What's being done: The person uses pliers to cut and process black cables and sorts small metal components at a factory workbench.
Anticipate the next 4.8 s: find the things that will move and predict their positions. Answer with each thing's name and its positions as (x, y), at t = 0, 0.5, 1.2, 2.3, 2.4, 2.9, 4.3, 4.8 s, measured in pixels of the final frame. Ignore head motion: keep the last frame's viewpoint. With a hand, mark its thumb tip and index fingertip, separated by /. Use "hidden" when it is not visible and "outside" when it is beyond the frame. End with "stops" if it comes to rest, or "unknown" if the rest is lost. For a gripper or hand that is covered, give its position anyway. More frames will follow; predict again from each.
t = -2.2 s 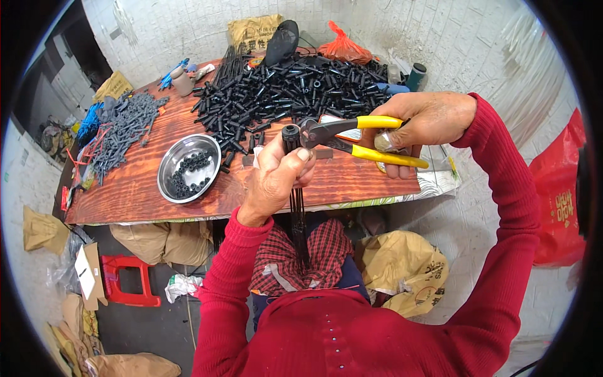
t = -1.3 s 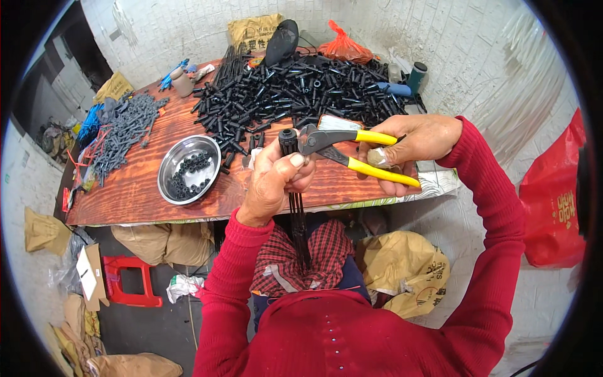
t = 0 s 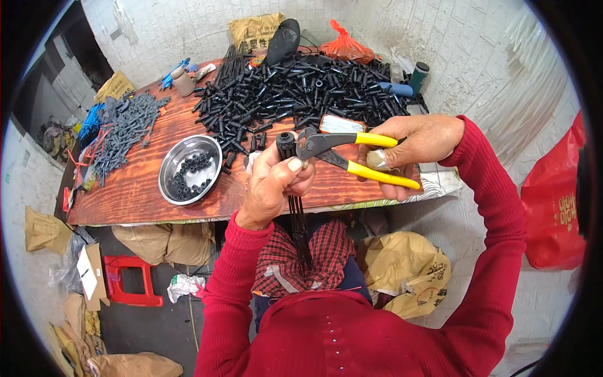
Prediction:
yellow-handled pliers: (341, 152) (340, 154) (341, 151) (333, 129) (335, 124) (306, 131) (330, 95) (330, 96)
left hand: (295, 163)/(311, 147) (292, 161)/(309, 150) (293, 163)/(309, 151) (282, 157)/(287, 158) (284, 156)/(288, 158) (292, 146)/(299, 150) (278, 139)/(299, 114) (281, 137)/(299, 114)
right hand: (368, 160)/(364, 170) (365, 164)/(362, 176) (366, 160)/(364, 173) (350, 142)/(345, 168) (347, 147)/(342, 163) (318, 158)/(320, 140) (307, 129)/(300, 127) (306, 132)/(297, 129)

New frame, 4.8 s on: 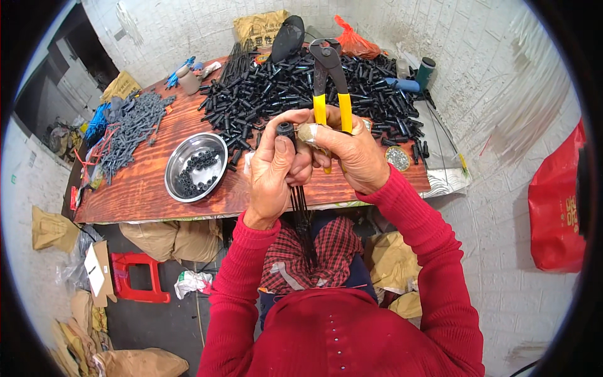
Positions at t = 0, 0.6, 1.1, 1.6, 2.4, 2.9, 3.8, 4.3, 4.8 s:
yellow-handled pliers: (331, 92) (315, 93) (334, 143) (331, 145) (331, 143) (317, 143) (327, 135) (323, 176) (312, 170)
bundle of thin black rods: (299, 198) (293, 198) (288, 199) (288, 200) (287, 205) (288, 203) (291, 202) (259, 195) (204, 240)
left hand: (281, 134)/(300, 111) (271, 136)/(290, 103) (266, 137)/(294, 110) (266, 136)/(296, 117) (272, 141)/(294, 121) (269, 131)/(284, 111) (268, 131)/(294, 115) (275, 210)/(279, 206) (235, 237)/(240, 232)
right hand: (307, 129)/(298, 126) (312, 135)/(302, 126) (353, 160)/(334, 152) (352, 164)/(331, 154) (352, 155)/(335, 155) (342, 156)/(335, 137) (342, 149)/(338, 141) (329, 183)/(332, 173) (400, 241)/(391, 235)

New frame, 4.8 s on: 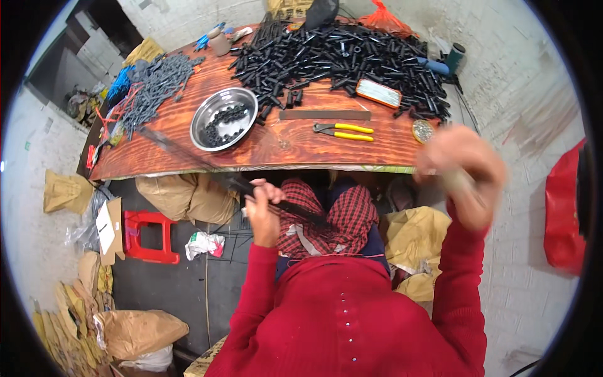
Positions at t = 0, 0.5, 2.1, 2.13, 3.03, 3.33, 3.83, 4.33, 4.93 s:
bundle of thin black rods: (231, 181) (219, 199) (265, 127) (270, 118) (300, 62) (311, 78) (327, 77) (312, 59) (308, 71)
black-framed eyeglasses: hidden hidden (363, 102) (361, 98) (339, 67) (334, 83) (343, 73) (371, 56) (418, 71)
left hand: (263, 182)/(269, 178) (237, 199)/(245, 196) (274, 144)/(281, 138) (282, 135)/(288, 130) (316, 78)/(317, 79) (327, 96)/(322, 97) (328, 93)/(321, 92) (327, 70)/(320, 69) (315, 83)/(307, 77)
right hand: (444, 178)/(437, 168) (536, 327)/(544, 325) (385, 114)/(388, 109) (386, 108)/(390, 103) (357, 80)/(359, 74) (342, 94)/(347, 90) (350, 86)/(355, 83) (378, 73)/(382, 68) (418, 87)/(423, 84)

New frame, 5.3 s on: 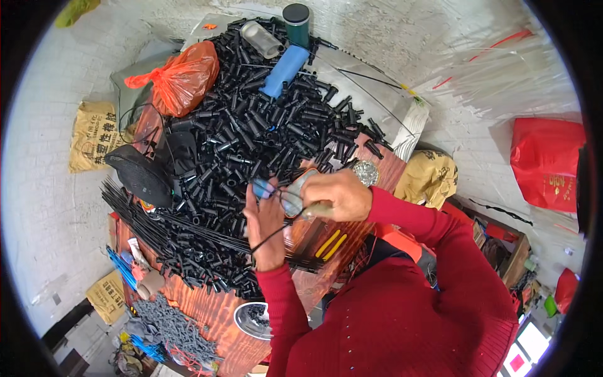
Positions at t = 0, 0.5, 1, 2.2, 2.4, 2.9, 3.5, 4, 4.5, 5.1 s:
black-framed eyeglasses: (278, 195) (261, 196) (281, 211) (268, 233) (261, 230) (272, 250) (274, 243) (282, 244) (288, 240) (294, 244)
blue glasses case: (285, 72) (285, 72) (285, 71) (268, 90) (283, 172) (285, 237) (288, 238) (295, 243) (301, 239) (307, 245)
left hand: (245, 210)/(250, 188) (256, 197)/(251, 179) (267, 207)/(275, 191) (257, 214)/(261, 206) (253, 215)/(255, 198) (287, 251)/(275, 225) (298, 243)/(278, 223) (305, 248)/(283, 226) (315, 243)/(292, 224) (320, 250)/(300, 229)
right hand: (312, 209)/(315, 200) (302, 177)/(308, 172) (281, 65)/(294, 77) (291, 82)/(285, 83) (295, 150)/(275, 145) (288, 209)/(272, 201) (291, 231)/(274, 211) (301, 237)/(283, 218) (305, 235)/(293, 217) (313, 244)/(297, 228)

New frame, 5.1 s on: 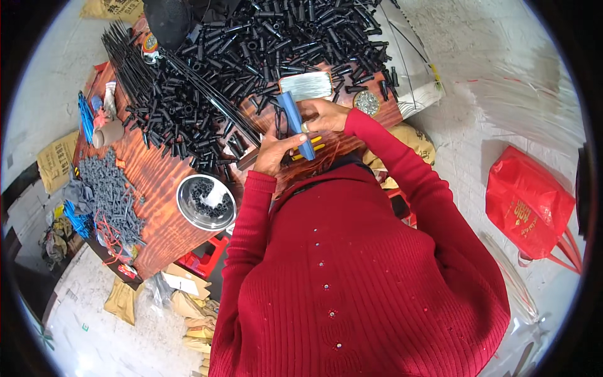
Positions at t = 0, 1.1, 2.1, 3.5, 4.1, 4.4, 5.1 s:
black-framed eyeglasses: (281, 123) (268, 120) (268, 122) (292, 112) (290, 111) (289, 110) hidden
blue glasses case: (297, 125) (297, 120) (296, 142) (304, 120) stops
left hand: (305, 137)/(291, 115) (293, 125)/(279, 107) (295, 136)/(281, 115) (304, 125)/(289, 112) (299, 128)/(283, 107) (298, 126)/(287, 110) (283, 119)/(272, 107)
right hand: (301, 129)/(289, 112) (302, 127)/(293, 106) (305, 132)/(293, 118) (311, 96)/(311, 91) (314, 94)/(313, 89) stops

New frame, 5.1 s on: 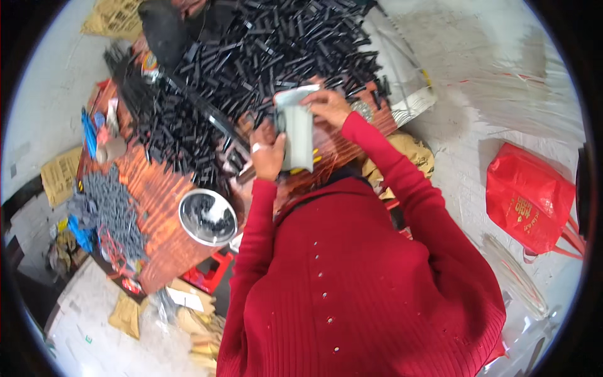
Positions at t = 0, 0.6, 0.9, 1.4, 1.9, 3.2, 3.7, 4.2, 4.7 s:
blue glasses case: (297, 137) (298, 138) (296, 124) (328, 50) (264, 31) (185, 196) (187, 155) stops
red plaid cloth: hidden hidden hidden hidden hidden (307, 205) (303, 221) (287, 254) (267, 280)
left hand: (279, 136)/(267, 124) (289, 134)/(287, 124) (296, 126)/(296, 118) (292, 144)/(293, 135) (287, 209)/(284, 202) (317, 214)/(313, 212) (302, 252)/(302, 242) (272, 293)/(269, 280) (246, 313)/(241, 299)
right hand: (308, 109)/(302, 105) (288, 118)/(297, 107) (303, 128)/(306, 117) (336, 60)/(340, 49) (279, 31)/(272, 15) (192, 190)/(180, 179) (195, 147)/(186, 138) (234, 172)/(228, 172) (282, 265)/(277, 255)

